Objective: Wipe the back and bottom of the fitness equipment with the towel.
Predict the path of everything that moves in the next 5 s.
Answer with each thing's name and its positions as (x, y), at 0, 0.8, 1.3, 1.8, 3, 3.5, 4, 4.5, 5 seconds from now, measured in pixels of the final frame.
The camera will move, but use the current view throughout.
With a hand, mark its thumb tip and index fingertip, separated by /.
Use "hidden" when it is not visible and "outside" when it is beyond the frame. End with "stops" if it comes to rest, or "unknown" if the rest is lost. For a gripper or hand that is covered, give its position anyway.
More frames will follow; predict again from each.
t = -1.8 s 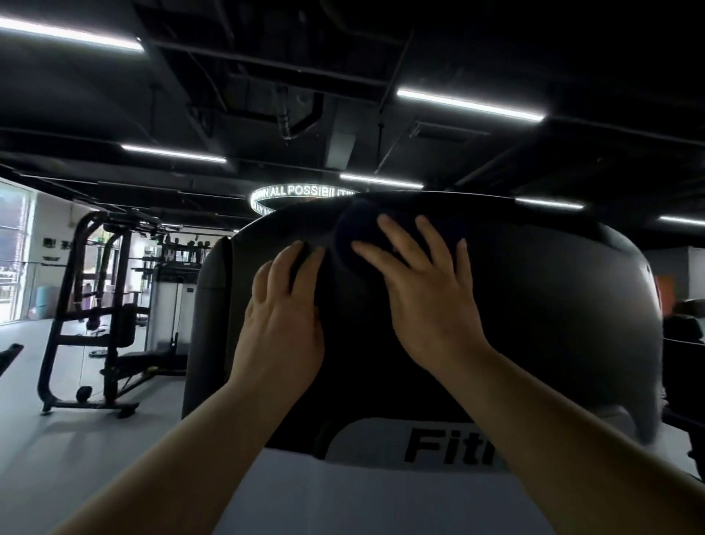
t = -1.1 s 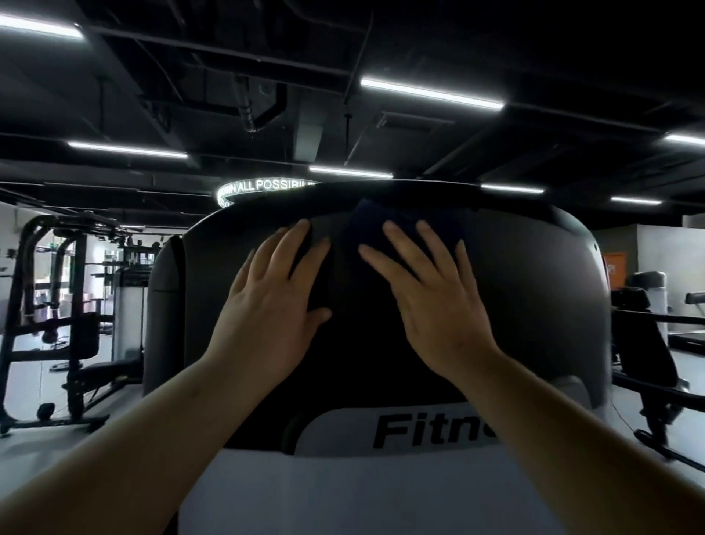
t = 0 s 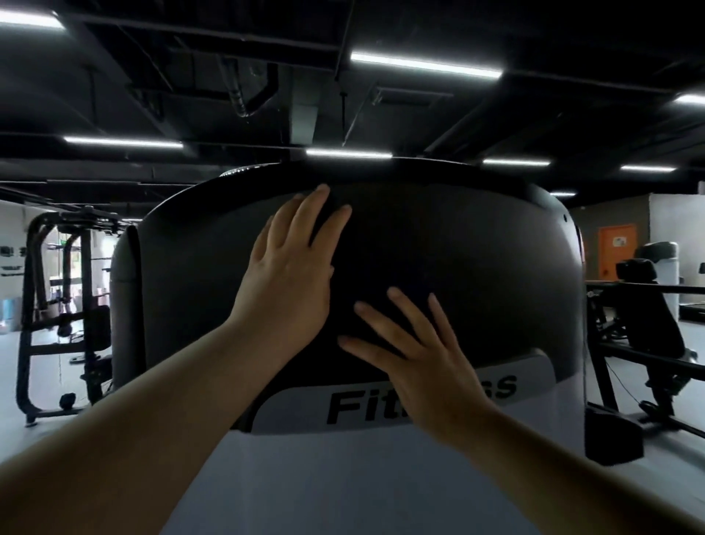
dark blue towel: (394, 309) (437, 196) (467, 257) (464, 315) (533, 189) (545, 200) (544, 272) (548, 323) (573, 293)
left hand: (328, 264)/(341, 200) (388, 237)/(364, 160) (405, 277)/(397, 188) (403, 296)/(408, 229) (493, 237)/(491, 171) (497, 235)/(499, 159) (481, 285)/(494, 185) (507, 310)/(506, 223) (565, 315)/(557, 252)
right hand: (394, 372)/(341, 329) (424, 247)/(408, 192) (461, 301)/(438, 261) (476, 363)/(441, 334) (524, 219)/(522, 175) (522, 231)/(524, 186) (533, 309)/(517, 278) (548, 364)/(545, 331) (567, 335)/(570, 298)

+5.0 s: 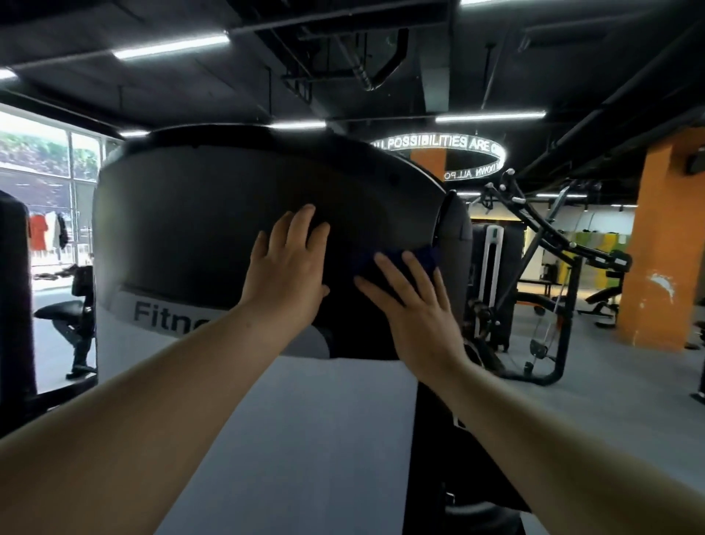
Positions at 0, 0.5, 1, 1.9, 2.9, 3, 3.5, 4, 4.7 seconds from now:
dark blue towel: (397, 269) (432, 238) (439, 230) (471, 217) (470, 273) (468, 297) (483, 284) (465, 260) (450, 273)
left hand: (329, 283)/(322, 215) (390, 221)/(411, 161) (402, 245)/(406, 160) (462, 270)/(482, 193) (457, 273)/(476, 198) (458, 273)/(477, 198) (453, 278)/(466, 187) (426, 252)/(460, 181) (410, 323)/(416, 256)
right hand: (392, 317)/(364, 271) (412, 280)/(415, 231) (422, 267)/(424, 227) (466, 237)/(464, 208) (463, 289)/(462, 268) (464, 312)/(463, 291) (466, 320)/(482, 286) (459, 297)/(460, 267) (448, 312)/(431, 278)

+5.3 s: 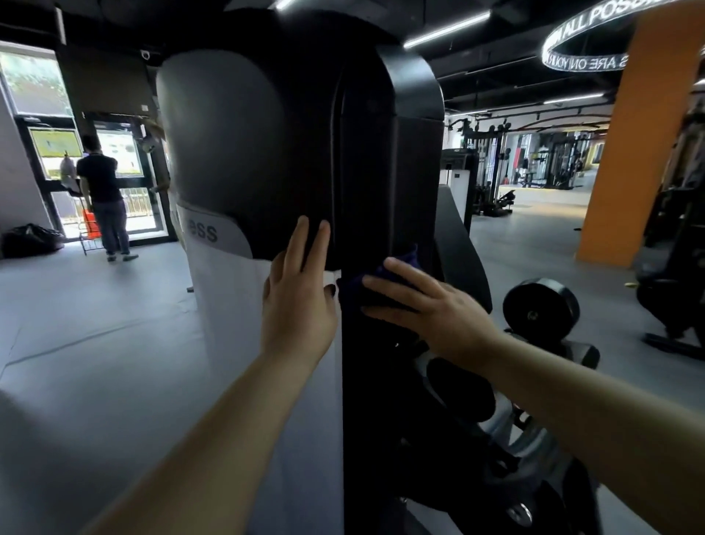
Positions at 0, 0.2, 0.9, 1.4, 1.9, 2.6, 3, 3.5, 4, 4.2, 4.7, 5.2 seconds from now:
dark blue towel: (383, 280) (382, 243) (431, 219) (443, 183) (447, 148) (432, 325) (434, 325) (384, 359) (420, 335) (413, 336) (408, 349) (439, 335)
left hand: (329, 281)/(321, 219) (342, 289)/(327, 228) (375, 308)/(387, 225) (378, 320)/(388, 229) (386, 336)/(386, 234) (387, 332)/(392, 241) (372, 355)/(372, 288) (349, 344)/(371, 292) (363, 352)/(371, 293) (366, 358)/(372, 293) (388, 357)/(377, 293) (421, 378)/(430, 348)
right hand: (411, 310)/(365, 298) (395, 275)/(376, 256) (436, 265)/(430, 228) (430, 239)/(443, 180) (442, 179)/(443, 133) (440, 337)/(423, 321) (447, 341)/(428, 321) (425, 383)/(384, 372) (437, 348)/(412, 336) (430, 354)/(404, 343) (413, 349)/(402, 330) (467, 369)/(436, 340)

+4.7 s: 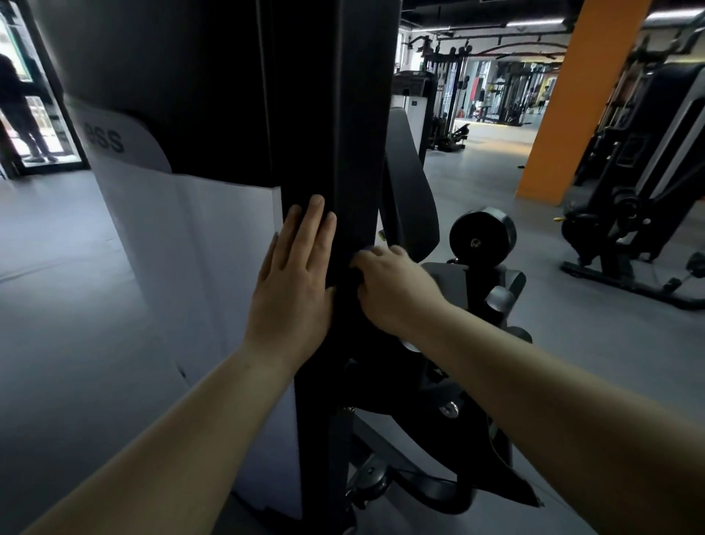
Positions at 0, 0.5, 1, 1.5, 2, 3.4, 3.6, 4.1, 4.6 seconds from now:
dark blue towel: (356, 272) (388, 258) (435, 304) (413, 327) (383, 307) (425, 312) (391, 309) (354, 287) (308, 275)
left hand: (335, 281)/(323, 213) (368, 299)/(378, 271) (380, 331)/(376, 274) (382, 328)/(379, 270) (354, 310)/(364, 246) (367, 311)/(367, 255) (359, 314)/(367, 258) (311, 322)/(315, 275) (257, 308)/(278, 277)
right hand: (361, 272)/(350, 254) (412, 290)/(385, 264) (443, 328)/(426, 294) (420, 351)/(403, 316) (391, 326)/(376, 299) (444, 323)/(410, 307) (405, 320)/(380, 297) (375, 335)/(355, 295) (309, 338)/(305, 284)

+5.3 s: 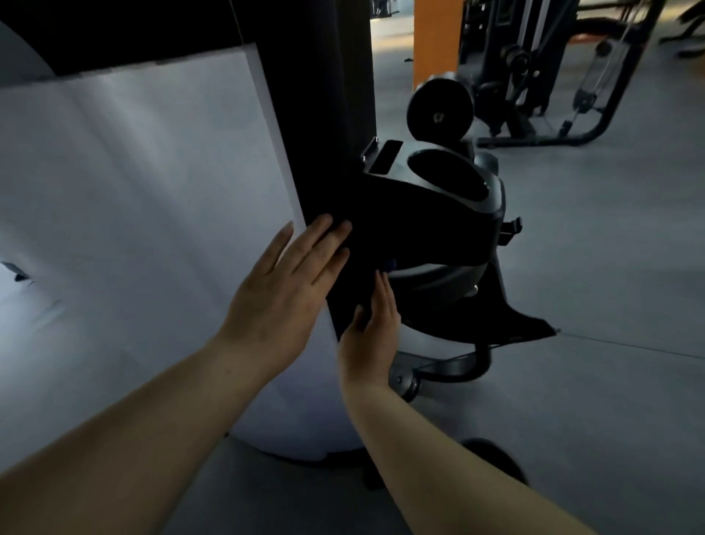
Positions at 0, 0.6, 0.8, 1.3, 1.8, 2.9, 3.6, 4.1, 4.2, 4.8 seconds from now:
dark blue towel: (374, 281) (356, 310) (361, 347) (373, 358) (393, 348) (388, 350) (391, 370) (394, 401) (394, 394) (395, 432)
left hand: (308, 292)/(338, 241) (315, 300)/(344, 264) (314, 311)/(347, 276) (326, 343)/(357, 308) (332, 350)/(363, 315) (365, 398)/(378, 358) (367, 412)/(374, 388) (376, 429)/(384, 409) (377, 431)/(384, 414) (378, 428)/(385, 416)
right hand: (364, 302)/(380, 266) (357, 313)/(371, 280) (359, 349)/(376, 317) (378, 364)/(393, 332) (391, 335)/(385, 321) (389, 363)/(389, 327) (393, 386)/(394, 358) (394, 407)/(391, 382) (393, 406)/(393, 382) (393, 424)/(390, 407)

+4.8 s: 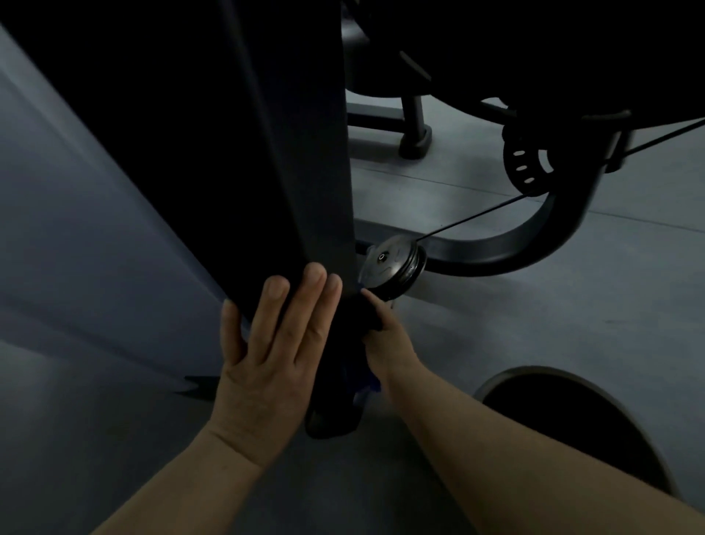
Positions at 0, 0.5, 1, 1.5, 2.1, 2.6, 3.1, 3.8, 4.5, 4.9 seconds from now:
dark blue towel: (361, 342) (363, 351) (335, 409) (322, 286) outside (265, 15) hidden hidden hidden (323, 91)
left hand: (309, 323)/(322, 279) (297, 348)/(301, 311) (293, 377)/(314, 333) (227, 297)/(222, 232) (209, 226)/(126, 103) (191, 208)/(95, 56) unknown
right hand: (357, 325)/(354, 289) (362, 322)/(358, 291) (336, 372)/(340, 352) (291, 329)/(322, 265) (280, 216)/(228, 45) (272, 214)/(209, 60) unknown

